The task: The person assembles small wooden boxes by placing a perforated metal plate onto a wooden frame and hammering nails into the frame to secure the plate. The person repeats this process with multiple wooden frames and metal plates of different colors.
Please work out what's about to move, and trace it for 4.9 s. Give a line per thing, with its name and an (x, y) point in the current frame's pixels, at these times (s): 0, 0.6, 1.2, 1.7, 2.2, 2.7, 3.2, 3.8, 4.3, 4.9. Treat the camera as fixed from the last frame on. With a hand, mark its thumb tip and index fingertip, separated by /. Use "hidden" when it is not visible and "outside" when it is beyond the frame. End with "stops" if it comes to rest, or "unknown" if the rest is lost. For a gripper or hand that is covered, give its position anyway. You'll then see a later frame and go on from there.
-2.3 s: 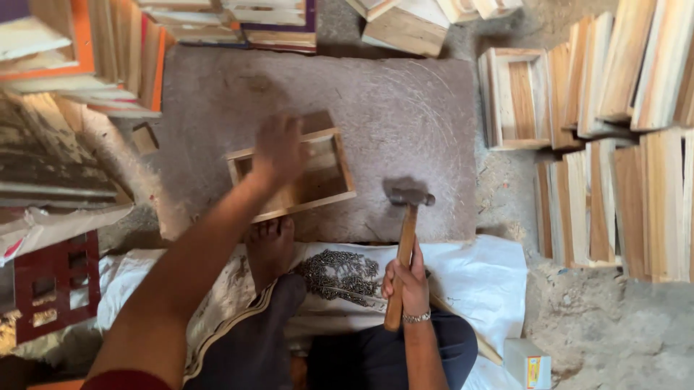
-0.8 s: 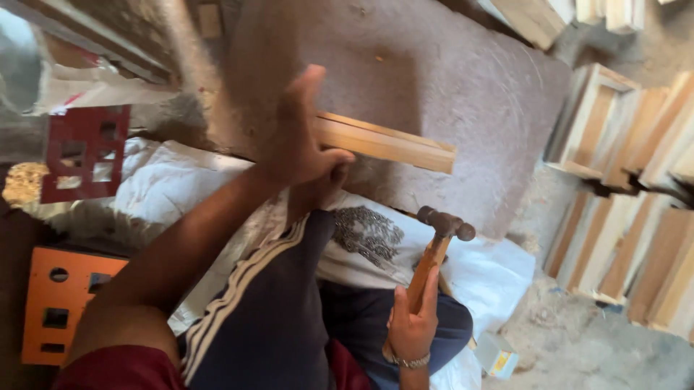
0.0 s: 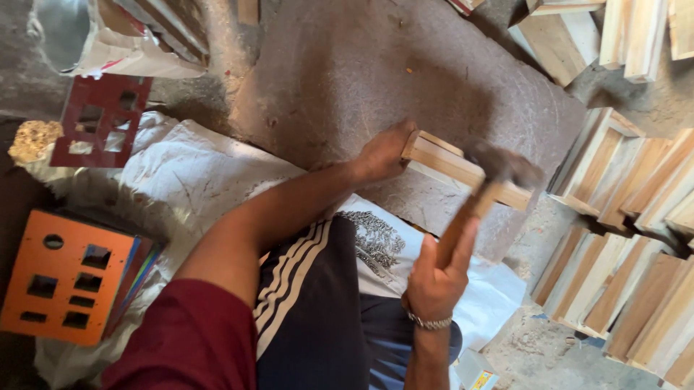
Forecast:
wooden box frame: (464, 171) (428, 168) (428, 168) (428, 168) (428, 168) (428, 168) (428, 168) hidden hidden hidden
ball-peen hammer with wooden handle: (473, 208) (483, 245) (478, 245) (456, 257) (459, 267) stops
orange perforated plate: (67, 278) (67, 278) (76, 317) (388, 194) (438, 170) (428, 163) (427, 166) (425, 167) (421, 161) (419, 168)
left hand: (410, 157)/(414, 137) (301, 187)/(293, 170) (140, 319)/(119, 313) (375, 238)/(369, 223) (380, 137)/(376, 120) (391, 117)/(383, 113) (392, 119)/(384, 116) (385, 120)/(377, 119) (389, 126)/(384, 108) (377, 276)/(372, 272)
right hand: (427, 245)/(473, 223) (415, 228)/(444, 211) (389, 225)/(415, 208) (427, 272)/(457, 258) (444, 237)/(491, 220) (437, 226)/(454, 206) (440, 226)/(452, 208) (435, 217)/(462, 196) (402, 199)/(434, 163) (401, 203)/(423, 164)

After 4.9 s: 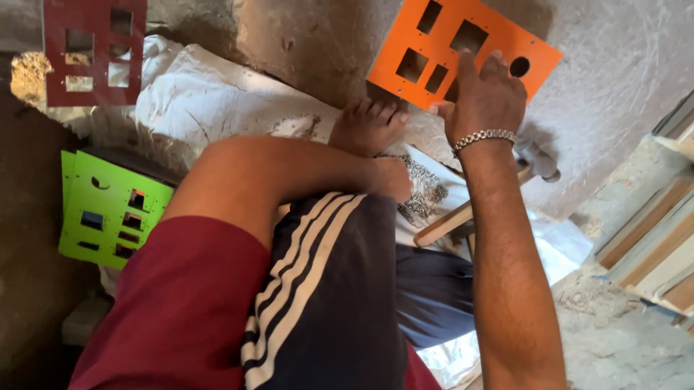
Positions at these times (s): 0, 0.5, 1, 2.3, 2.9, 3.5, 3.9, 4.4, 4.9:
left hand: (399, 195)/(394, 191) (388, 207)/(392, 205) (385, 200)/(384, 199) (550, 27)/(563, 20) (541, 24)/(549, 22) (540, 25)/(547, 8) (424, 156)/(423, 152) (397, 182)/(396, 176) (386, 180)/(384, 179)
right hand: (432, 110)/(467, 54) (447, 97)/(463, 62) (458, 81)/(473, 55) (447, 89)/(475, 60) (440, 97)/(474, 75) (448, 103)/(468, 80) (447, 101)/(477, 74) stops

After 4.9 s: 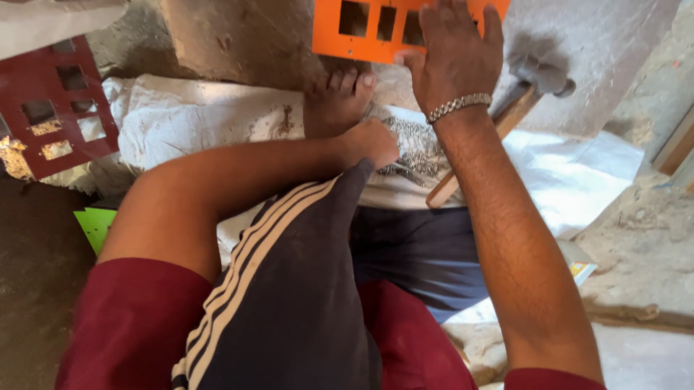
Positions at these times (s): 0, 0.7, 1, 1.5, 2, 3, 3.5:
ball-peen hammer with wooden handle: (507, 119) (507, 119) (507, 119) (507, 119) (511, 126) (529, 5) outside
left hand: (379, 156)/(378, 154) outside outside outside outside outside outside
right hand: (405, 59)/(428, 17) (409, 57)/(427, 11) (408, 51)/(427, 16) (430, 72)/(461, 40) (477, 157)/(480, 140) (481, 90)/(533, 37) (510, 112)/(567, 73)

